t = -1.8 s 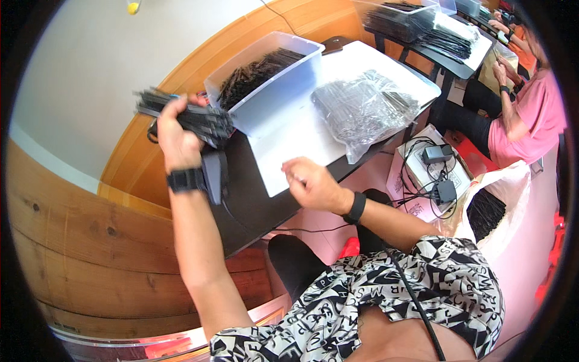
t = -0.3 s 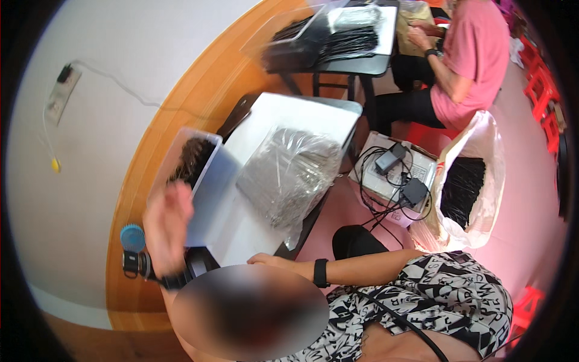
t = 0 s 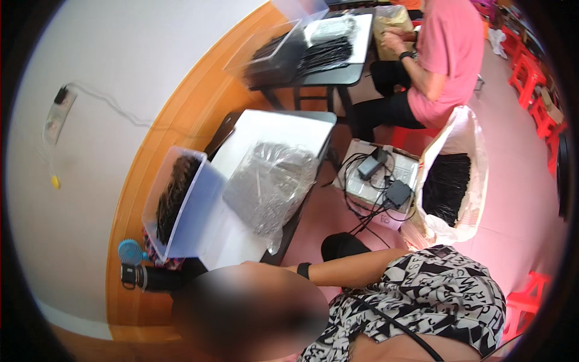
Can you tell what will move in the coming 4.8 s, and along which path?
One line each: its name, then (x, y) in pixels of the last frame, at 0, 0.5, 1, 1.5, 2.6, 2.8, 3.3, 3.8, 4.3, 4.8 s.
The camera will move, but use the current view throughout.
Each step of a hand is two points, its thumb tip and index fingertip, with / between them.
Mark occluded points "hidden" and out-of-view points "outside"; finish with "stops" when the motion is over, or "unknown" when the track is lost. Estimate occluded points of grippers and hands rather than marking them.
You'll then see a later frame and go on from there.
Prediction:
left hand: (289, 336)/(296, 330) (318, 281)/(321, 273) (335, 355)/(329, 348) outside outside outside outside outside outside outside
right hand: (251, 282)/(241, 281) (246, 280)/(242, 278) (249, 274)/(244, 272) (249, 298)/(239, 294) outside (263, 343)/(264, 353) (296, 360)/outside (283, 354)/(286, 355) (319, 361)/(325, 358) outside/(322, 356)

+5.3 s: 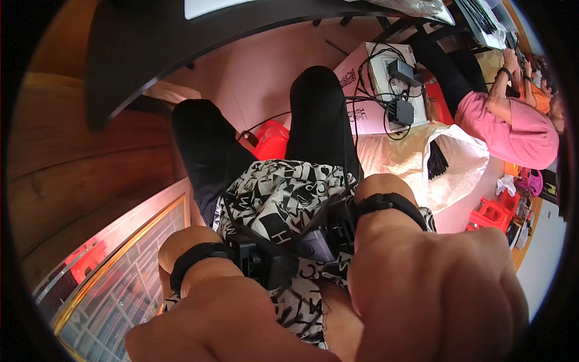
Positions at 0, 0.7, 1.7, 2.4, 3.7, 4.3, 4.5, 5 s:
left hand: outside outside/(404, 354) outside/(385, 341) (293, 353)/(300, 328) (248, 133)/(212, 96) outside/(198, 357) outside (218, 335)/(236, 306)
right hand: (333, 191)/(386, 176) (329, 251)/(392, 231) (453, 330)/(434, 341) (408, 295)/(401, 290) (267, 140)/(267, 66) (351, 287)/(298, 331) (474, 298)/(469, 327) (460, 304)/(454, 318)

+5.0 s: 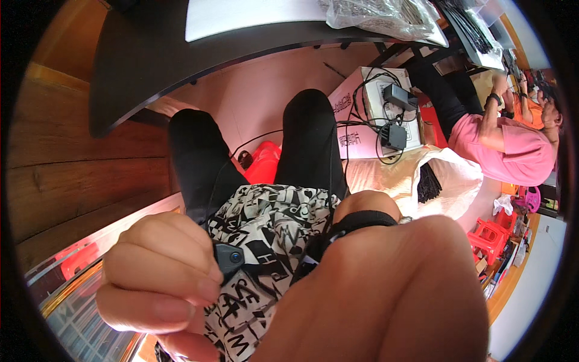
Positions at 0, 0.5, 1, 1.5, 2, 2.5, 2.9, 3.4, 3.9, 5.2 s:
crumpled white tissue: hidden (217, 107) (231, 133) (218, 141) (235, 152) (208, 152) (190, 165) (150, 178) (113, 159) hidden
left hand: (179, 345)/(195, 322) (207, 175)/(192, 122) (226, 149)/(214, 129) (224, 145)/(225, 138) (228, 152)/(238, 147) (201, 163)/(214, 143) (184, 160)/(190, 146) (145, 175)/(148, 171) (107, 170)/(118, 160) (203, 38)/(195, 20)
right hand: (408, 350)/(409, 358) (238, 102)/(224, 80) (240, 144)/(226, 122) (242, 156)/(230, 133) (240, 167)/(239, 150) (223, 156)/(206, 145) (200, 168)/(180, 161) (267, 137)/(267, 129) (288, 134)/(286, 127) (439, 127)/(439, 124)

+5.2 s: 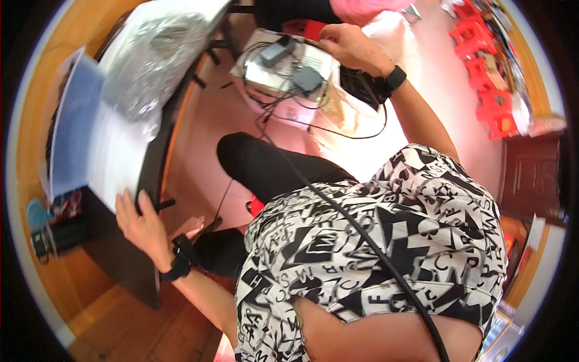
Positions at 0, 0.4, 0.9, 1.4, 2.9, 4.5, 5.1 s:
left hand: (140, 194)/(125, 191) (142, 197)/(127, 190) (122, 218)/(107, 214) unknown
right hand: (325, 42)/(324, 39) (371, 80)/(379, 79) (357, 69)/(356, 63) (337, 60)/(350, 64) (345, 69)/(351, 46) (350, 83)/(354, 71) (350, 92)/(352, 74)

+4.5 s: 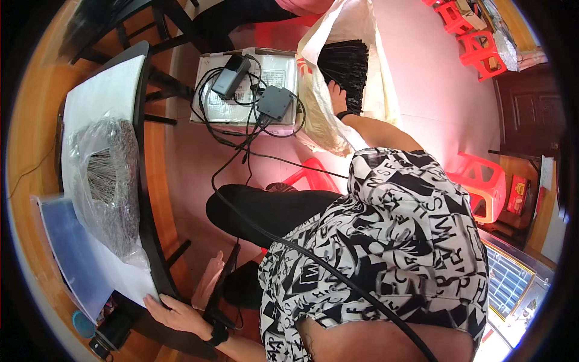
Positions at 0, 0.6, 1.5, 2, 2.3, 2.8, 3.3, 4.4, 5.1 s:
bunch of black plastic sticks: hidden hidden (327, 72) (340, 60) (351, 48) (354, 25) (375, 5) outside (107, 238)
right hand: (324, 97)/(326, 83) (325, 108)/(325, 87) (337, 88)/(337, 83) (349, 77)/(355, 68) (352, 74)/(361, 65) (356, 55)/(369, 44) (370, 21)/(385, 10) (400, 21)/outside (152, 248)/(114, 213)

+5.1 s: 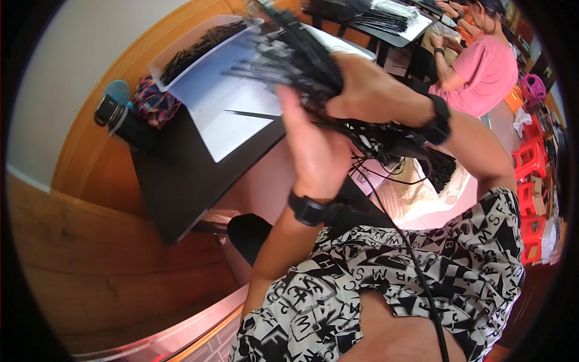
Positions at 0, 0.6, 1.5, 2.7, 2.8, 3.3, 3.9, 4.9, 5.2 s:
bunch of black plastic sticks: (312, 77) (276, 93) (290, 93) stops
thin metal rods: hidden hidden hidden hidden hidden hidden hidden (419, 78) (397, 84)
left hand: (279, 90)/(314, 69) (244, 83)/(249, 82) (298, 126)/(269, 98) (262, 132)/(243, 109) (265, 134)/(249, 112) (268, 138)/(258, 129) (277, 140)/(265, 133) (267, 88)/(263, 101) (247, 86)/(247, 97)
right hand: (332, 102)/(331, 79) (274, 89)/(282, 89) (342, 131)/(346, 100) (407, 204)/(403, 206) (416, 186)/(414, 185) (392, 132)/(388, 124) (392, 79)/(393, 80) (429, 80)/(431, 78) (425, 77)/(426, 81)

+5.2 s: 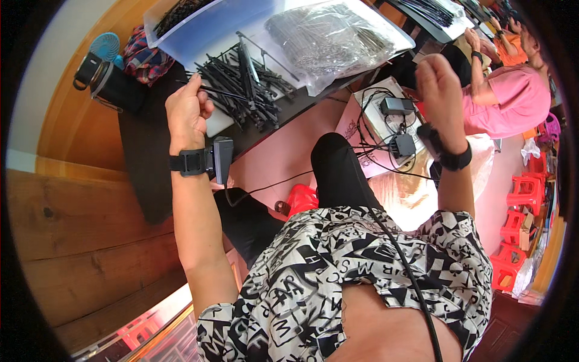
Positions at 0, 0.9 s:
single black plastic stick: (214, 91) (218, 138)
thin metal rods: (381, 65) (243, 137)
left hand: (196, 73)/(198, 87) (213, 132)/(228, 121)
right hand: (419, 64)/(420, 66) (267, 173)/(269, 183)

